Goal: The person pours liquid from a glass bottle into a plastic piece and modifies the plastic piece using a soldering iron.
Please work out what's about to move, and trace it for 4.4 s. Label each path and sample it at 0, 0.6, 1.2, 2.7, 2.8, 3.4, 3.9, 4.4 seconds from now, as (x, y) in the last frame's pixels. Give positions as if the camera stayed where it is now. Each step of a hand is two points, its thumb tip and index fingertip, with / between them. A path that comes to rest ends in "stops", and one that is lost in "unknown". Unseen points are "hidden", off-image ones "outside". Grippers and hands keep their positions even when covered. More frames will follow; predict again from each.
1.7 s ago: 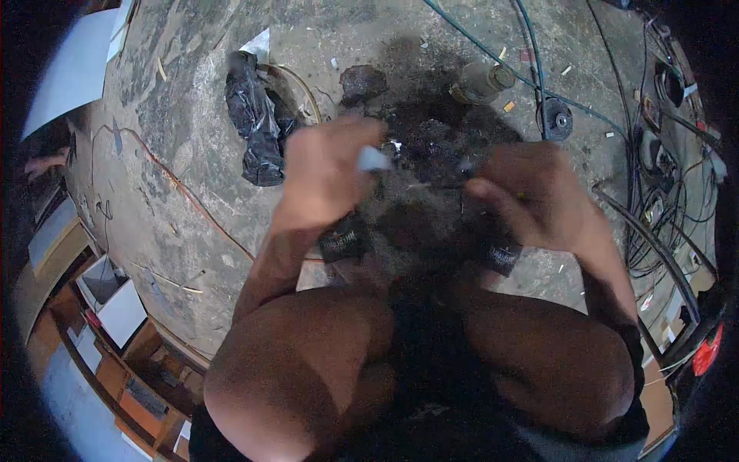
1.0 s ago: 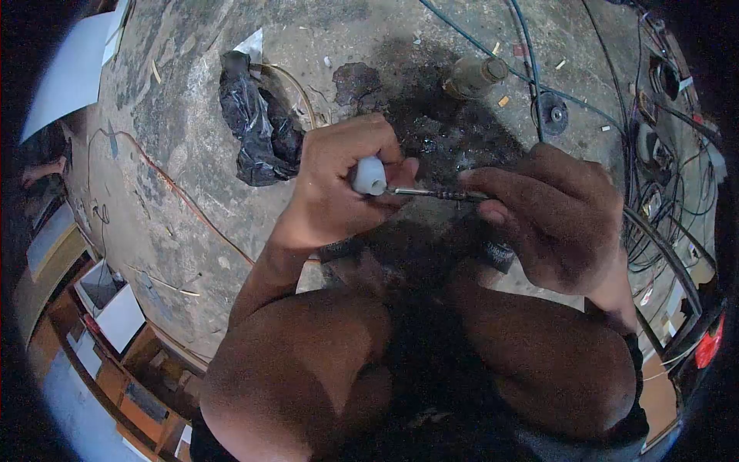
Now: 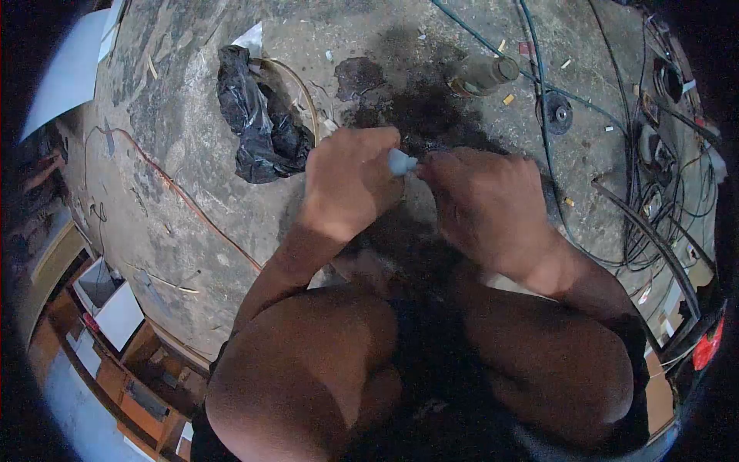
small white plastic bottle: (400, 162) (349, 152) (386, 172) (404, 176) (398, 162) (294, 107) (304, 79) (352, 121)
yellow-capped screwdriver-like metal tool: (420, 167) (483, 162) (437, 179) hidden hidden (461, 149) (484, 156) (469, 153)
left hand: (398, 168)/(388, 157) (371, 154)/(352, 154) (407, 174)/(394, 162) (379, 165)/(390, 152) (360, 159)/(371, 147) (289, 136)/(290, 82) (304, 91)/(321, 56) (347, 126)/(361, 102)
right hand: (450, 186)/(433, 172) (500, 173)/(498, 168) (472, 215)/(457, 176) (443, 198)/(441, 180) (434, 192)/(434, 177) (485, 159)/(483, 152) (499, 165)/(497, 157) (485, 163)/(486, 157)

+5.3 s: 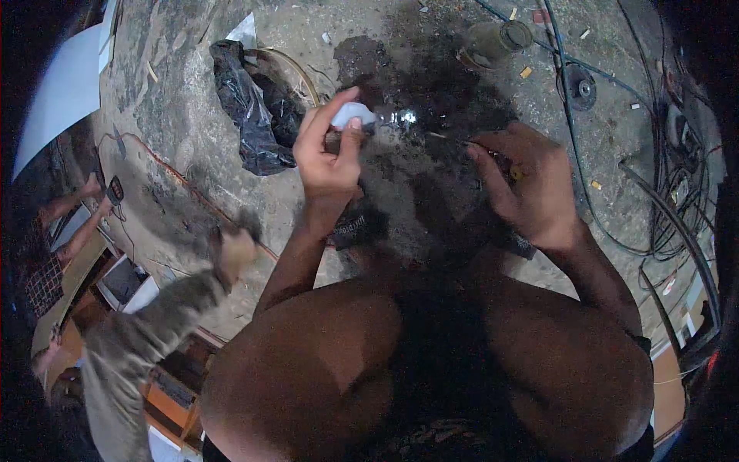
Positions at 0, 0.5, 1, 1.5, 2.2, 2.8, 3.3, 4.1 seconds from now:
small white plastic bottle: (353, 115) (352, 110) (369, 119) (406, 164) (399, 194) (415, 231) (377, 200) (355, 155)
yellow-capped screwdriver-like metal tool: (464, 142) (463, 144) (481, 152) (469, 192) (457, 226) (495, 249) (503, 233) (476, 188)
left hand: (356, 120)/(354, 95) (335, 111)/(340, 75) (337, 111)/(356, 81) (396, 117)/(402, 124) (433, 177)/(410, 188) (436, 221)/(418, 221) (402, 176)/(383, 183) (334, 100)/(371, 134)
right hand: (481, 152)/(482, 147) (485, 157)/(481, 140) (503, 165)/(497, 143) (452, 188)/(441, 162) (437, 213)/(441, 224) (438, 235)/(451, 252) (446, 210)/(452, 223) (493, 200)/(518, 204)

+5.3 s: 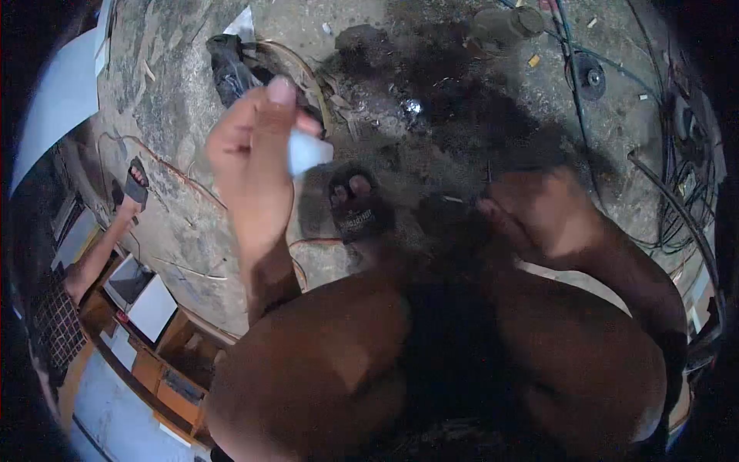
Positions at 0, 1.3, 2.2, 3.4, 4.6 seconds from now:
small white plastic bottle: (306, 151) (310, 184) hidden hidden hidden
yellow-capped screwdriver-like metal tool: (472, 203) (421, 221) hidden hidden hidden
left hand: (285, 85)/(304, 127) (279, 79)/(324, 147) unknown
right hand: (491, 215)/(502, 210) (478, 250)/(486, 215) unknown

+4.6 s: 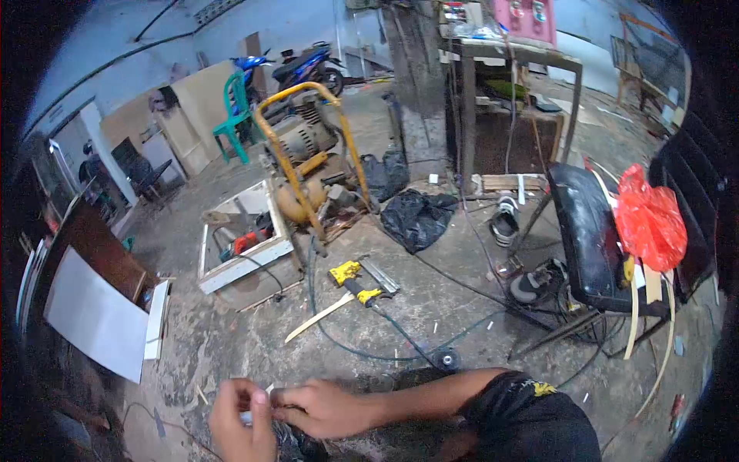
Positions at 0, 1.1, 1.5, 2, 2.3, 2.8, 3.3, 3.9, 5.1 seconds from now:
small white plastic bottle: (248, 416) (240, 448) (230, 451) (211, 458) (210, 452) (150, 457) (199, 435) (203, 434) (202, 441)
yellow-capped screwdriver-like metal tool: (286, 405) hidden hidden (275, 437) (281, 431) (290, 422) (266, 416) (255, 433) (248, 447)
left hand: (265, 392)/(259, 397) (266, 431)/(260, 447) (251, 429)/(249, 448) (227, 435)/(231, 454) (216, 419)/(223, 454) (122, 423)/(154, 450) (144, 397)/(161, 420) (165, 398)/(173, 410) (166, 404)/(175, 413)
right hand: (277, 415)/(282, 408) (290, 446)/(269, 438) (263, 442)/(254, 438) (265, 445)/(264, 441) (283, 439)/(269, 432) (309, 428)/(300, 424) (272, 418)/(271, 413) (273, 436)/(249, 424) (254, 447)/(243, 436)

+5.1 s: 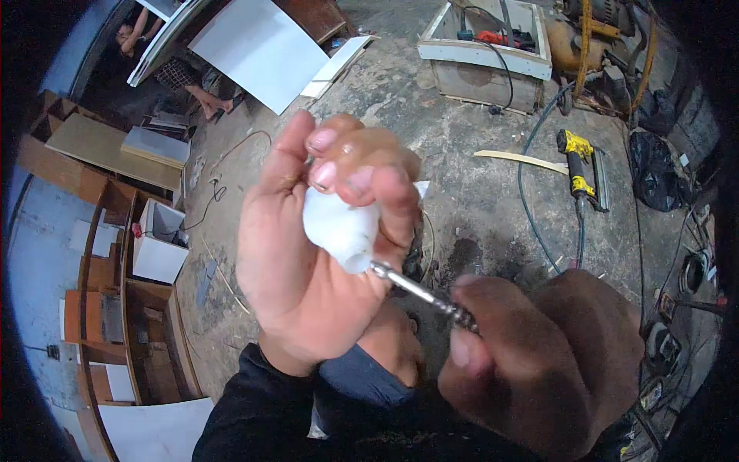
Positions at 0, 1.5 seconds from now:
small white plastic bottle: (342, 226) (335, 187)
yellow-capped screwdriver-like metal tool: (458, 315) (466, 234)
left hand: (316, 117)/(328, 140) (230, 74)/(324, 102)
right hand: (467, 320)/(473, 288) (483, 245)/(475, 229)

